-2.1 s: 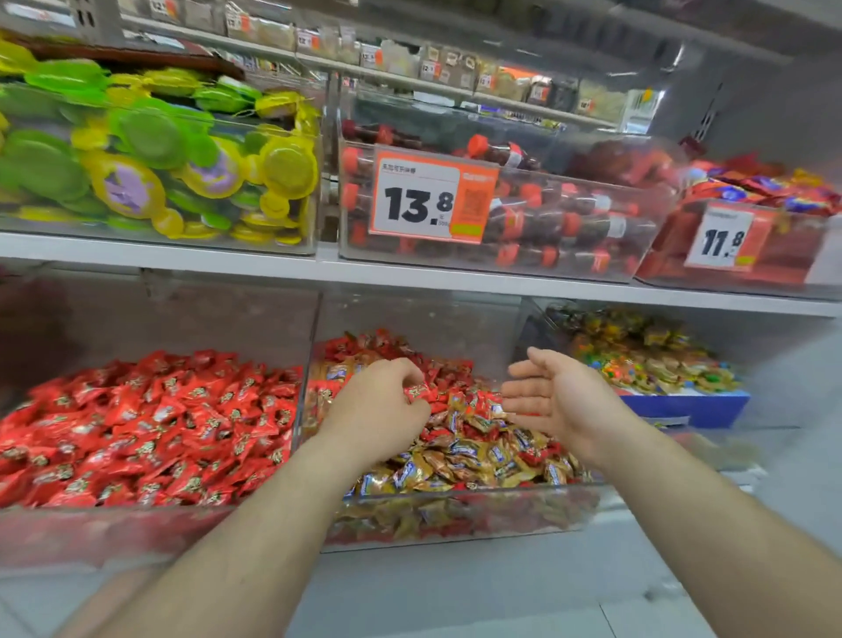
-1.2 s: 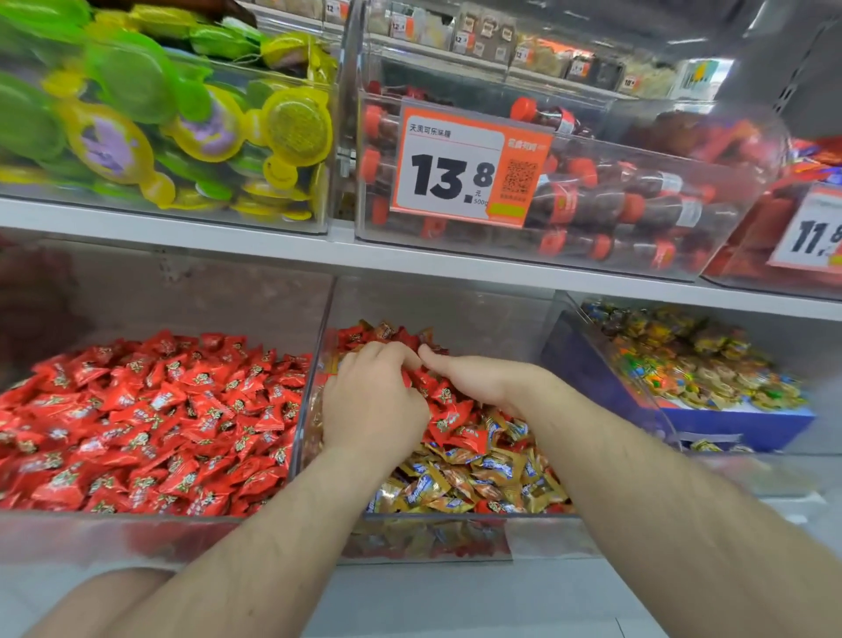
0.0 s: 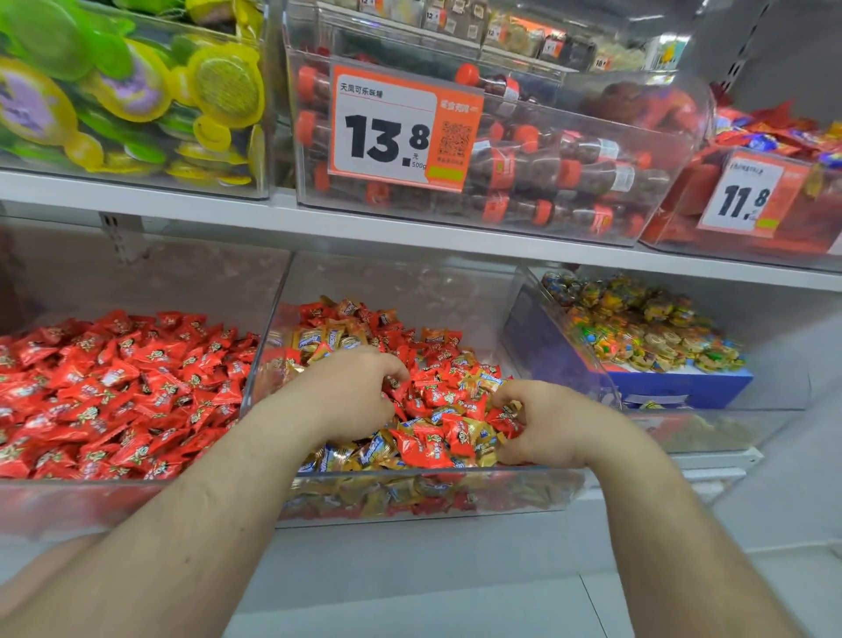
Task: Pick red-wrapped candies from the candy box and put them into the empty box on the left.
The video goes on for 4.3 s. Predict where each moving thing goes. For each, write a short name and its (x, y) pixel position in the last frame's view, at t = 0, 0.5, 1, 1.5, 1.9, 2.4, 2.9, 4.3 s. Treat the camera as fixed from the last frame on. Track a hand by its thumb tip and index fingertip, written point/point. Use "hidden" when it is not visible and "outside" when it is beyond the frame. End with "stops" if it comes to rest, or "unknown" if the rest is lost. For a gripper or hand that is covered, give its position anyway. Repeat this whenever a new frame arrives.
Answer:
handful of red-wrapped candies: hidden hidden (372, 363) (373, 350) (375, 376) (400, 411) (264, 280) hidden
handful of red-wrapped candies: hidden hidden (520, 395) (522, 408) (472, 410) (525, 397) (436, 345) hidden
left hand: (389, 396)/(410, 374) (370, 346)/(380, 324) (368, 373)/(390, 358) (388, 358)/(370, 360) (400, 353)/(407, 345) (428, 424)/(420, 422) (245, 236)/(288, 270) (351, 324)/(360, 314)
right hand: (496, 453)/(485, 402) (517, 388)/(505, 401) (508, 361)/(527, 392) (494, 362)/(495, 371) (442, 441)/(449, 415) (507, 365)/(481, 356) (441, 296)/(399, 309) (412, 366)/(420, 382)

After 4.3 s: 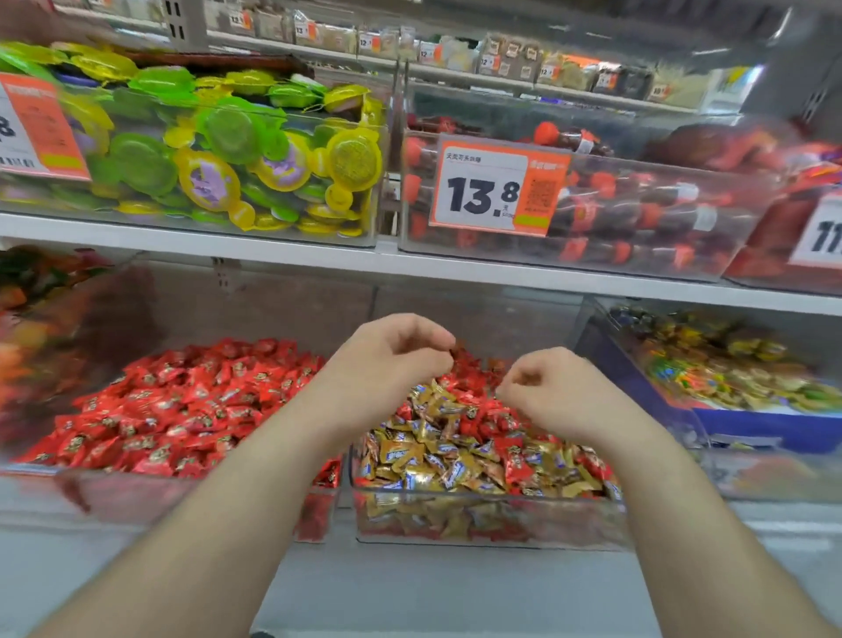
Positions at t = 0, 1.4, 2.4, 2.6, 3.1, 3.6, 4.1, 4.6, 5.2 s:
handful of red-wrapped candies: hidden (473, 368) (344, 321) (254, 338) hidden hidden hidden hidden hidden
handful of red-wrapped candies: hidden (560, 409) (473, 353) (382, 356) hidden hidden hidden hidden hidden
left hand: (446, 355)/(455, 347) (477, 359)/(484, 358) (343, 305)/(343, 318) (250, 323)/(260, 327) (144, 341)/(164, 352) (239, 316)/(272, 314) (477, 364)/(482, 358) (450, 386)/(448, 367) (432, 380)/(447, 360)
right hand: (494, 395)/(502, 411) (550, 415)/(552, 417) (446, 355)/(447, 361) (356, 324)/(357, 347) (277, 293)/(295, 335) (358, 299)/(321, 332) (580, 340)/(554, 365) (496, 353)/(499, 361) (459, 343)/(459, 414)

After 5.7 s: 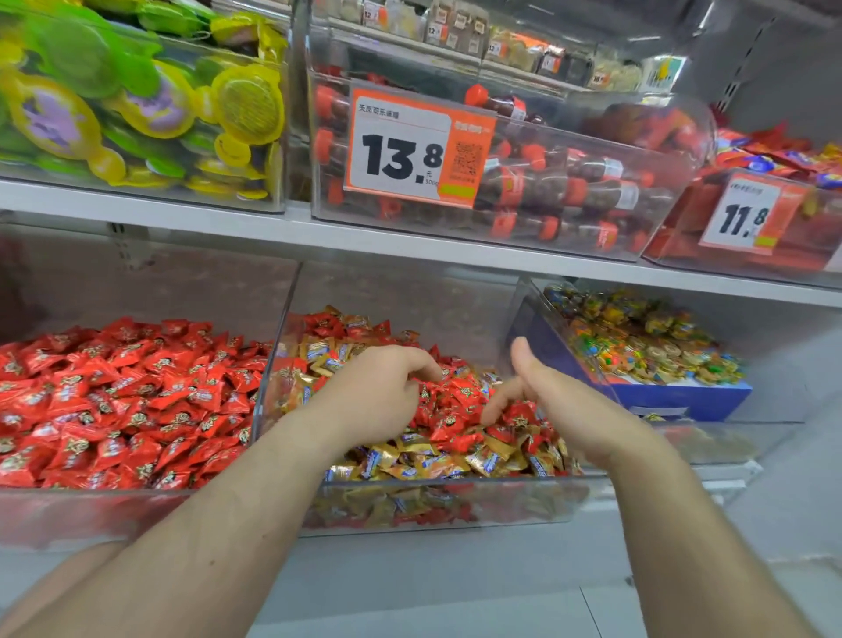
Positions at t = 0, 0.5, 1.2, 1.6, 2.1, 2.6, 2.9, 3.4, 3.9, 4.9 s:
handful of red-wrapped candies: hidden (462, 426) (388, 339) (391, 403) (360, 331) (376, 336) (355, 323) (163, 340) hidden hidden
handful of red-wrapped candies: hidden hidden hidden hidden (446, 406) (470, 434) (464, 387) (321, 343) (207, 347) hidden
left hand: (409, 374)/(443, 374) (467, 449)/(483, 422) (387, 357)/(409, 349) (381, 430)/(389, 400) (370, 364)/(363, 350) (405, 366)/(388, 359) (396, 344)/(369, 334) (136, 298)/(180, 312) outside/(74, 309) (404, 362)/(419, 360)
right hand: (511, 335)/(475, 423) (516, 417)/(507, 405) (492, 391)/(473, 397) (494, 409)/(512, 429) (419, 426)/(428, 402) (470, 445)/(445, 429) (462, 384)/(465, 395) (300, 325)/(298, 348) (208, 275)/(200, 304) (499, 305)/(483, 316)

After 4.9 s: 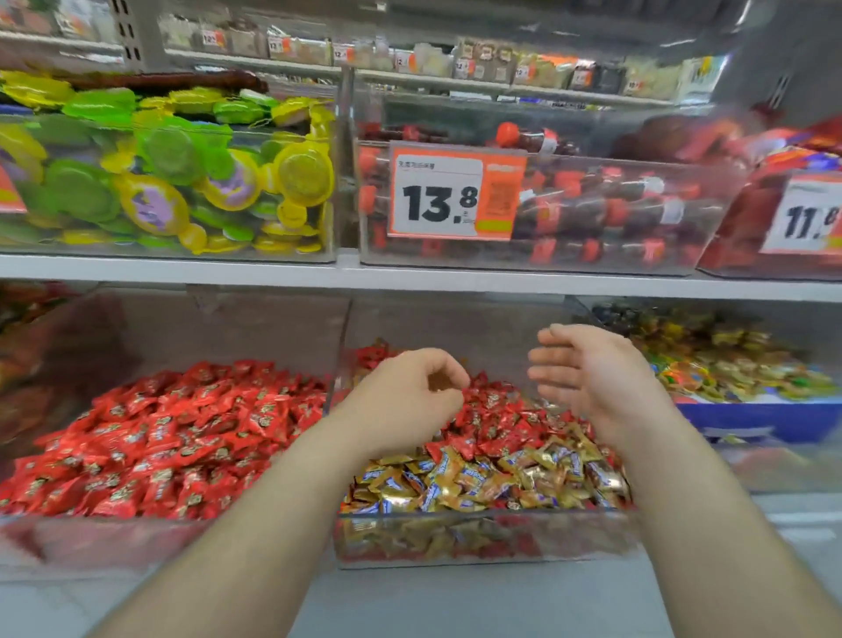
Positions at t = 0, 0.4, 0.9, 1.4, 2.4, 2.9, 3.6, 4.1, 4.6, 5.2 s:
handful of red-wrapped candies: hidden hidden (495, 435) (532, 392) (595, 395) (565, 411) (542, 384) (454, 398) (256, 369) hidden
handful of red-wrapped candies: hidden hidden hidden hidden hidden (463, 383) (470, 405) (297, 355) (183, 393) hidden
left hand: (457, 391)/(472, 389) (487, 434)/(505, 421) (441, 390)/(466, 389) (454, 417)/(475, 409) (491, 438)/(465, 421) (467, 389)/(463, 373) (466, 418)/(469, 405) (305, 329)/(319, 329) (152, 349)/(196, 357) (107, 458)/(169, 423)
right hand: (549, 330)/(533, 342) (538, 418)/(524, 419) (497, 448)/(482, 420) (528, 392)/(527, 387) (590, 361)/(550, 376) (539, 375)/(538, 389) (506, 378)/(529, 403) (445, 354)/(425, 379) (232, 326)/(238, 344) (249, 466)/(257, 411)

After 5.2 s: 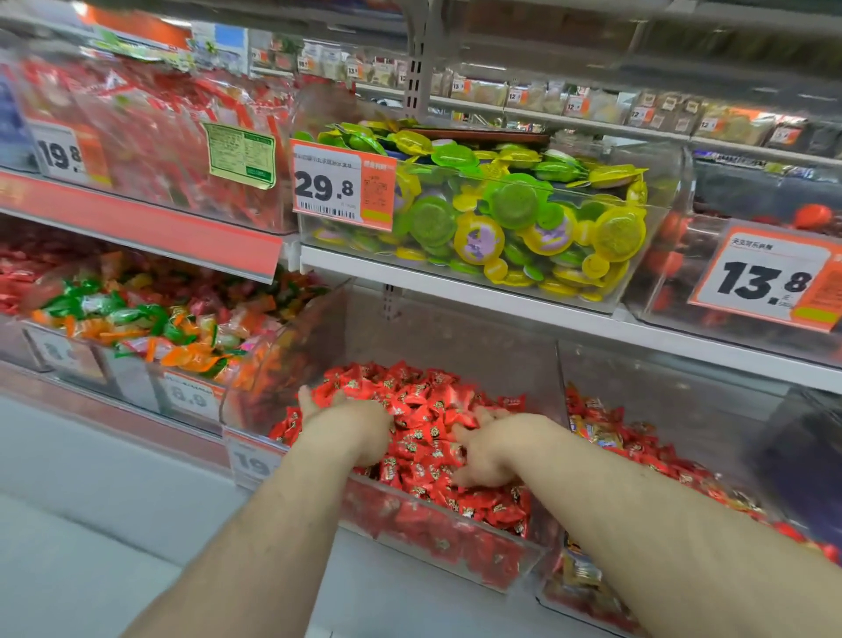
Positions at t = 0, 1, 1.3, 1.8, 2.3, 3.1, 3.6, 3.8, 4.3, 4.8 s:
handful of red-wrapped candies: hidden hidden hidden hidden hidden hidden hidden (758, 567) (694, 468) (676, 446)
handful of red-wrapped candies: hidden hidden hidden hidden hidden hidden outside outside (829, 503) (787, 513)
left hand: (352, 429)/(383, 410) (581, 443)/(562, 377) (569, 445)/(554, 373) (568, 440)/(554, 380) (577, 424)/(580, 374) (685, 523)/(707, 494) (696, 457)/(729, 472) (779, 594)/(780, 561) (708, 467)/(709, 481) (794, 592)/(794, 553)
right hand: (455, 472)/(455, 422) (645, 432)/(650, 423) (576, 386)/(563, 407) (604, 468)/(613, 474) (772, 574)/(745, 534) (834, 598)/(756, 525) outside outside (807, 500)/(782, 455) (778, 518)/(766, 506)

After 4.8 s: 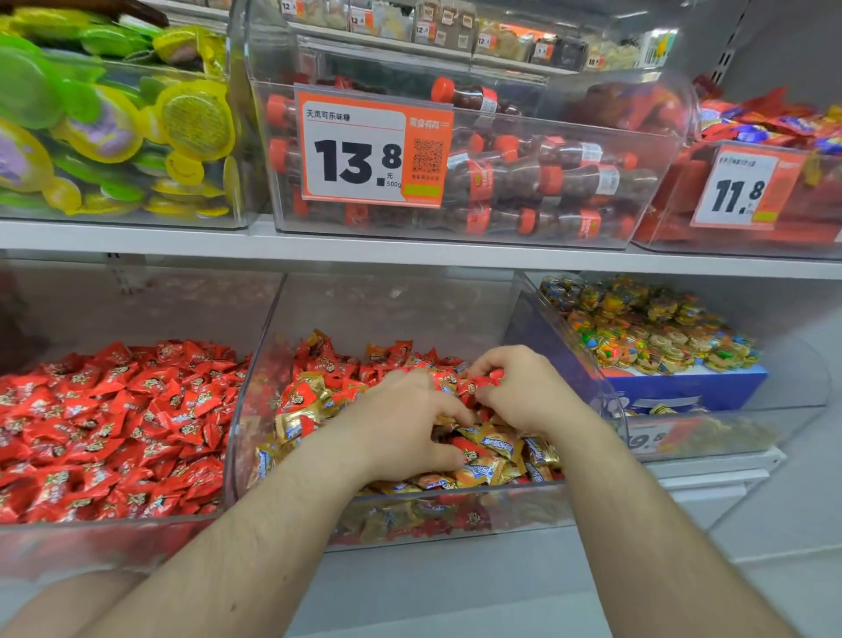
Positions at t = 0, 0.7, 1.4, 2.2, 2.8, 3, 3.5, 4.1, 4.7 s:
handful of red-wrapped candies: (358, 356) (298, 330) hidden hidden hidden hidden hidden hidden hidden
handful of red-wrapped candies: (484, 383) (475, 374) (179, 362) hidden hidden hidden hidden hidden hidden
left hand: (469, 452)/(478, 416) (301, 312)/(315, 317) (76, 392)/(102, 363) (236, 352)/(267, 332) (276, 359)/(333, 348) (261, 361)/(316, 356) (254, 380)/(291, 371) (290, 376)/(327, 377) (323, 374)/(352, 381)
right hand: (481, 389)/(467, 383) (480, 333)/(447, 349) (131, 305)/(147, 340) (395, 342)/(384, 360) (337, 415)/(357, 449) (367, 377)/(402, 396) (325, 507)/(297, 464) (433, 405)/(418, 368) (407, 404)/(466, 407)

